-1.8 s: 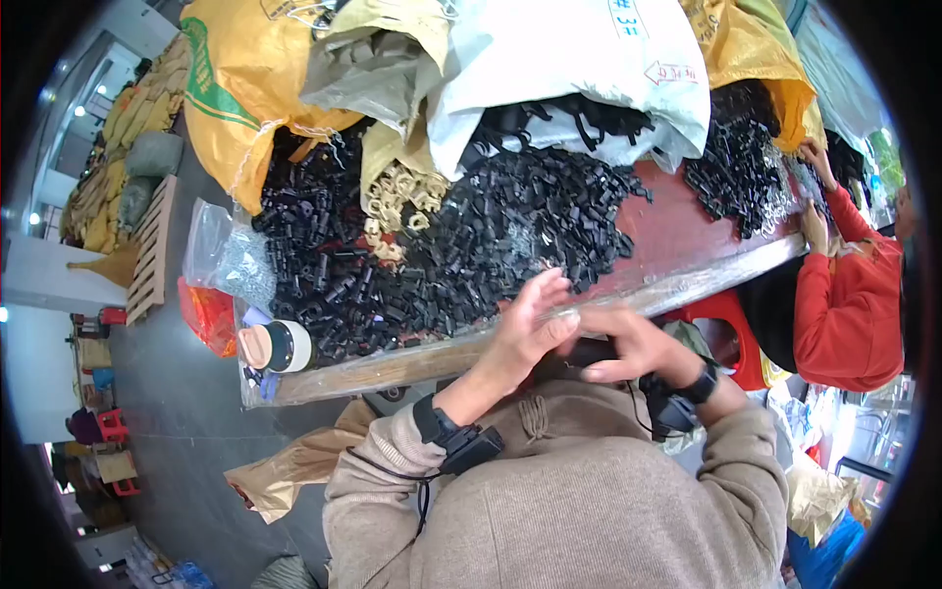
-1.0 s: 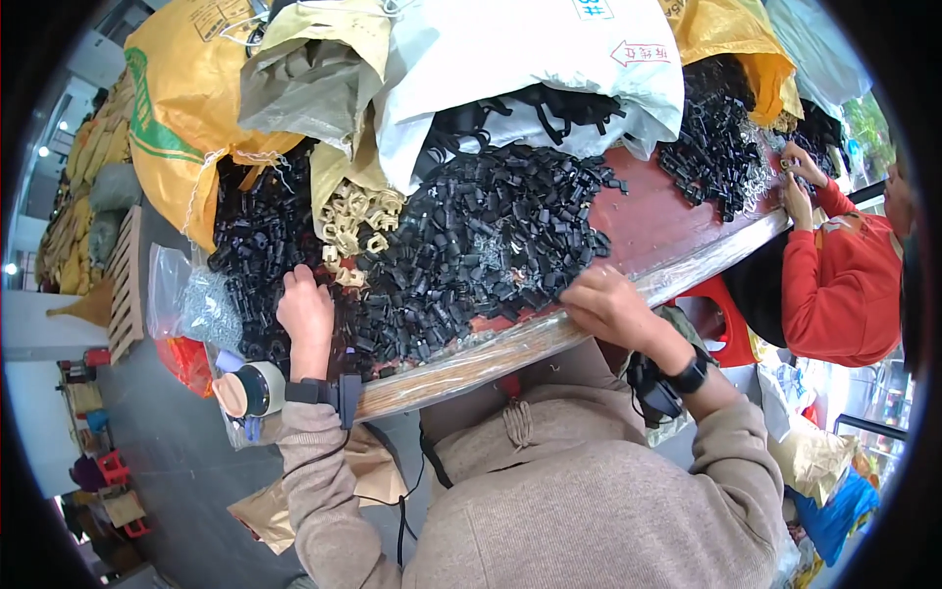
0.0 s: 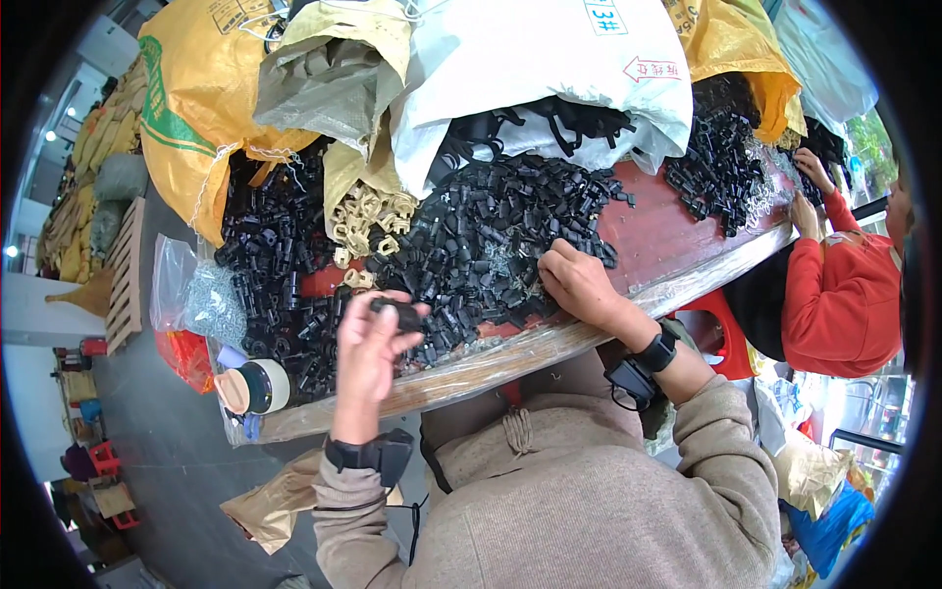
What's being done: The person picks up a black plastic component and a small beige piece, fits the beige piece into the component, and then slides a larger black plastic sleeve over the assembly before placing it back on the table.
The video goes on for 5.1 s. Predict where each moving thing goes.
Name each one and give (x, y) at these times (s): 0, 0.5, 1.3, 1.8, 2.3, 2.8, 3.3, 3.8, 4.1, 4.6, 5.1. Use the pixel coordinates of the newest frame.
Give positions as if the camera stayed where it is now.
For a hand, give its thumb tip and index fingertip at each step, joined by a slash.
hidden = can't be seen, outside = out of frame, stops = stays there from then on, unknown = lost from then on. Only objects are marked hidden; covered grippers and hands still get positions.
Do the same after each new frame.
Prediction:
black plastic component: (397, 314) (467, 312) (503, 315) (498, 314) (501, 314) (501, 318) (499, 324) (511, 310) (532, 317) (532, 330) (535, 334)
left hand: (385, 304)/(384, 292) (472, 324)/(475, 325) (522, 314)/(515, 303) (521, 309)/(520, 314) (519, 311)/(520, 315) (526, 319)/(523, 316) (526, 324)/(522, 322) (511, 306)/(526, 298) (518, 322)/(530, 309) (525, 335)/(534, 327) (520, 339)/(534, 329)
right hand: (546, 274)/(549, 269) (544, 283)/(548, 280) (527, 295)/(523, 292) (535, 313)/(531, 313) (534, 317)/(537, 320) (535, 313)/(535, 322) (534, 319)/(534, 327) (537, 313)/(537, 317) (544, 334)/(544, 327) (541, 348)/(547, 340) (548, 349)/(551, 340)

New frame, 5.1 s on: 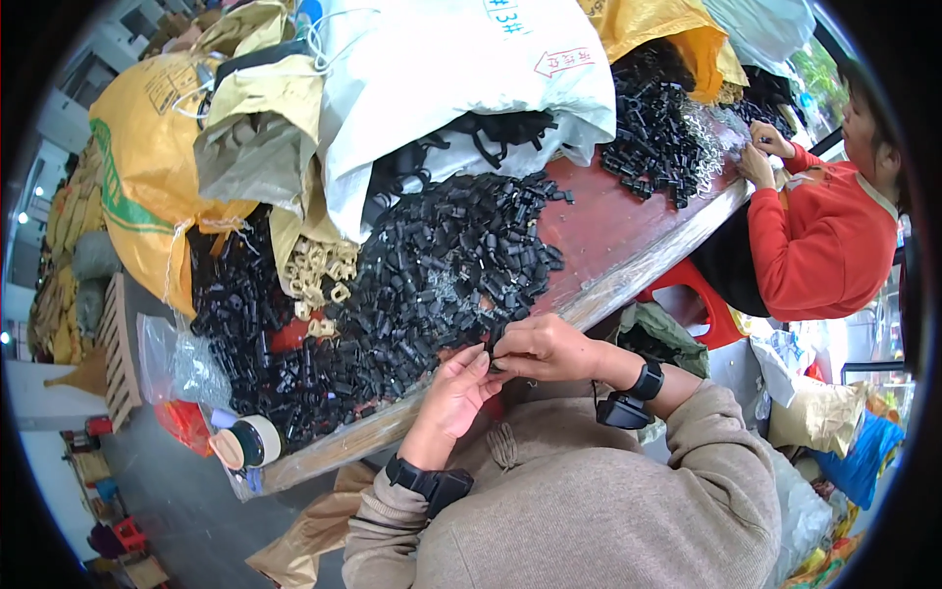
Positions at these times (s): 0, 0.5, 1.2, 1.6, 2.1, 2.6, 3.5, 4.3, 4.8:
black plastic component: (492, 350) (489, 350) (472, 358) (463, 349) (469, 348) (468, 349) (464, 339) (468, 340) (475, 345)
left hand: (479, 357)/(493, 344) (472, 355)/(488, 346) (458, 365)/(472, 356) (447, 353)/(462, 345) (454, 355)/(470, 346) (450, 358)/(469, 346) (449, 351)/(455, 347) (450, 353)/(459, 346) (465, 358)/(478, 344)
right hand: (505, 363)/(507, 353) (570, 221)/(578, 211) (551, 252)/(555, 248) (509, 290)/(509, 292) (500, 304)/(500, 301) (494, 322)/(486, 310) (487, 371)/(474, 351) (490, 372)/(482, 352) (511, 383)/(490, 357)

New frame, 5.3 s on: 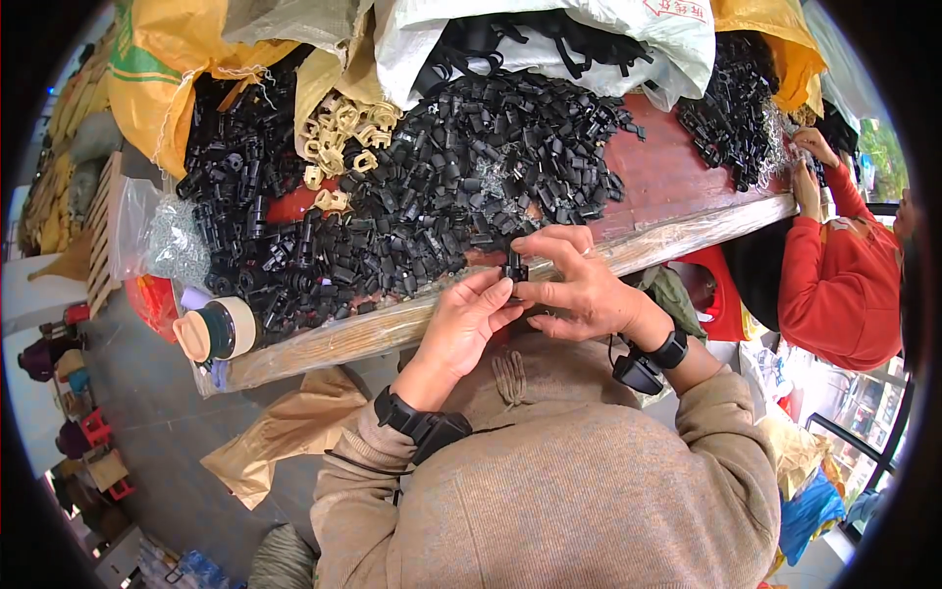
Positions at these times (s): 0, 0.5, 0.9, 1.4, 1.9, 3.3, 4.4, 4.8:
black plastic component: (515, 268) (517, 270) (521, 269) (530, 281) (526, 283) (401, 288) (442, 270) (452, 260)
left hand: (502, 282)/(514, 270) (505, 283)/(517, 271) (509, 281)/(521, 269) (515, 289)/(529, 284) (513, 287)/(529, 285) (385, 298)/(408, 289) (421, 274)/(446, 262) (432, 259)/(457, 254)
right hand: (543, 319)/(522, 291) (539, 320)/(523, 288) (544, 321)/(532, 286) (561, 317)/(535, 301) (554, 313)/(530, 295) (381, 196)/(380, 188) (539, 210)/(547, 207) (512, 192)/(516, 185)

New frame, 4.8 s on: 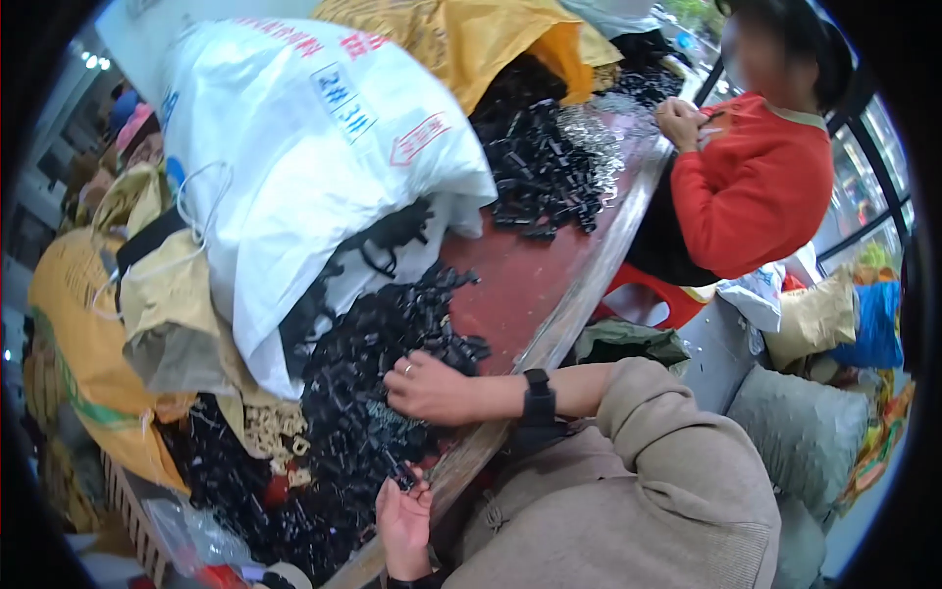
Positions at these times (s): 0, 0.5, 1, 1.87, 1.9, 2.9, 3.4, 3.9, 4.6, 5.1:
black plastic component: (402, 474) (400, 473) (408, 475) (416, 462) (409, 459) (397, 430) (379, 448) (399, 456) (409, 443) (435, 461)
small metal ring: hidden hidden hidden hidden hidden hidden hidden (423, 451) (425, 427) (441, 464)
left hand: (387, 482)/(403, 467) (386, 476)/(402, 462) (389, 479)/(405, 462) (406, 467)/(418, 447) (401, 467)/(413, 447) (381, 441)/(399, 421) (366, 457)/(378, 434) (385, 464)/(397, 447) (398, 452)/(409, 435) (421, 468)/(434, 455)
right hand: (410, 401)/(409, 394) (408, 406)/(405, 399) (412, 397)/(412, 387) (426, 402)/(425, 400) (425, 407)/(424, 403) (400, 407)/(400, 397) (388, 421)/(383, 416) (416, 442)/(421, 445) (430, 428)/(438, 430) (446, 455)/(445, 452)

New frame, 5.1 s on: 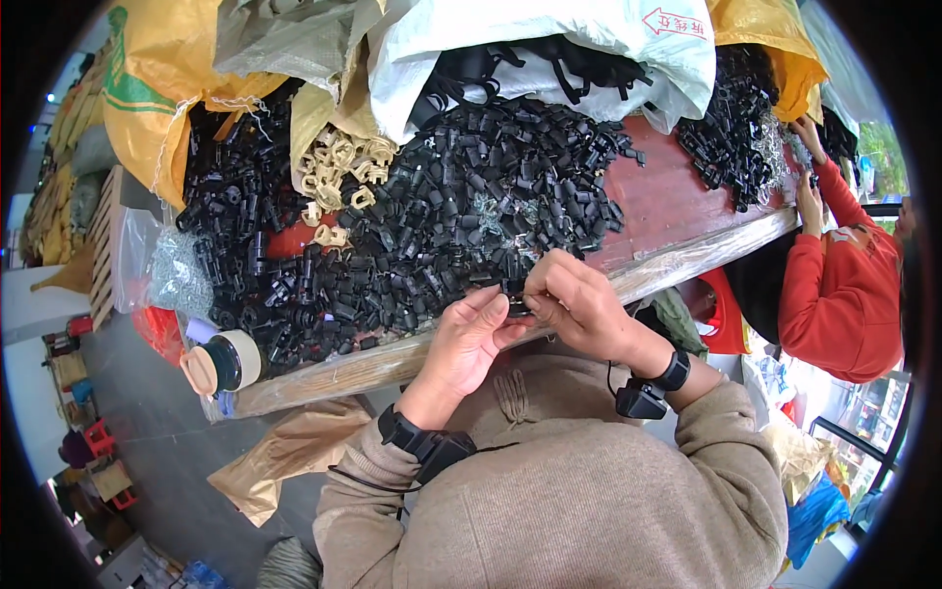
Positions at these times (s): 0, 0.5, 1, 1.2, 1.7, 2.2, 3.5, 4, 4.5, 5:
black plastic component: (515, 299) (499, 299) (351, 233) (351, 230) (399, 250) (478, 271) (383, 218) (529, 274) (542, 289) (528, 293)
small beige plastic piece: hidden hidden hidden hidden (436, 253) (512, 262) (392, 233) (526, 296) (539, 305) (525, 302)
small metal ring: (520, 306) (499, 315) hidden hidden hidden hidden hidden hidden hidden hidden
left hand: (494, 299)/(511, 293) (484, 308)/(501, 298) (355, 241)/(340, 223) (357, 242)/(338, 220) (395, 274)/(414, 251) (469, 287)/(480, 264) (371, 236)/(381, 217) (521, 297)/(525, 281) (533, 308)/(543, 290) (519, 301)/(537, 299)
right hand: (534, 299)/(540, 295) (511, 311)/(526, 304) (499, 310)/(511, 304) (502, 304)/(510, 300) (485, 276)/(485, 275) (524, 253)/(520, 265) (606, 231)/(614, 219) (590, 238)/(595, 224) (560, 308)/(557, 293) (542, 294)/(543, 277)

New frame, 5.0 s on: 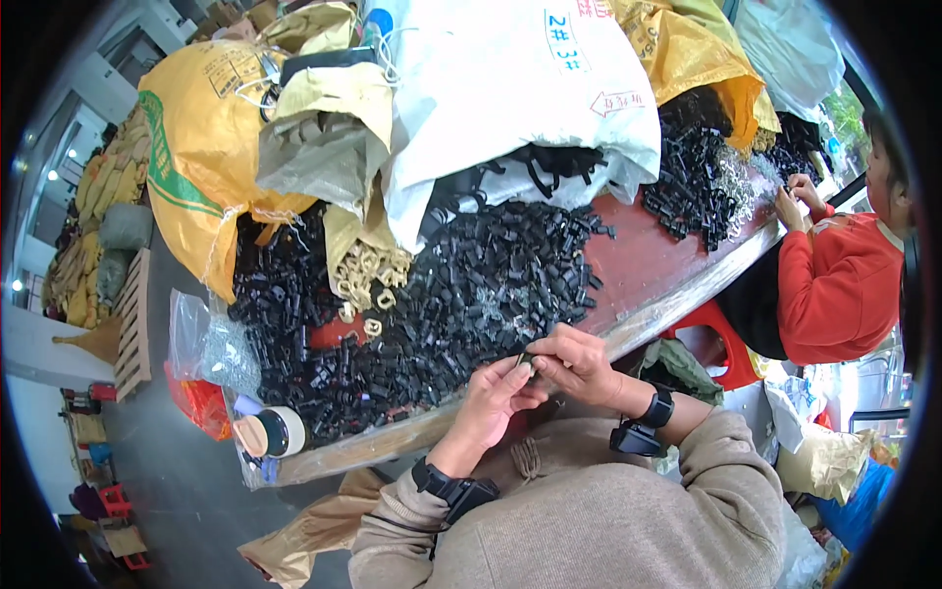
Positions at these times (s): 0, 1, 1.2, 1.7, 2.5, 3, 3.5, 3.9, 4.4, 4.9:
black plastic component: (527, 361) (414, 412) (422, 405) (418, 406) (416, 413) (411, 402) (417, 392) (420, 405) (415, 391) (413, 378)
small beige plastic piece: (525, 368) (419, 418) (428, 409) (423, 411) (421, 419) (415, 405) (420, 398) (423, 412) (417, 396) (416, 386)
left hand: (520, 368)/(536, 365) (428, 418)/(412, 396) (427, 413)/(416, 390) (431, 415)/(416, 392) (426, 419)/(413, 399) (423, 409)/(409, 387) (426, 403)/(411, 379) (431, 415)/(416, 392) (423, 399)/(407, 376) (416, 388)/(405, 370)
right hand: (539, 359)/(537, 346) (515, 120)/(510, 105) (522, 117)/(520, 102) (525, 127)/(530, 109) (485, 154)/(485, 140) (503, 162)/(492, 126) (507, 138)/(504, 113) (499, 149)/(493, 133) (519, 144)/(505, 117) (582, 209)/(584, 171)

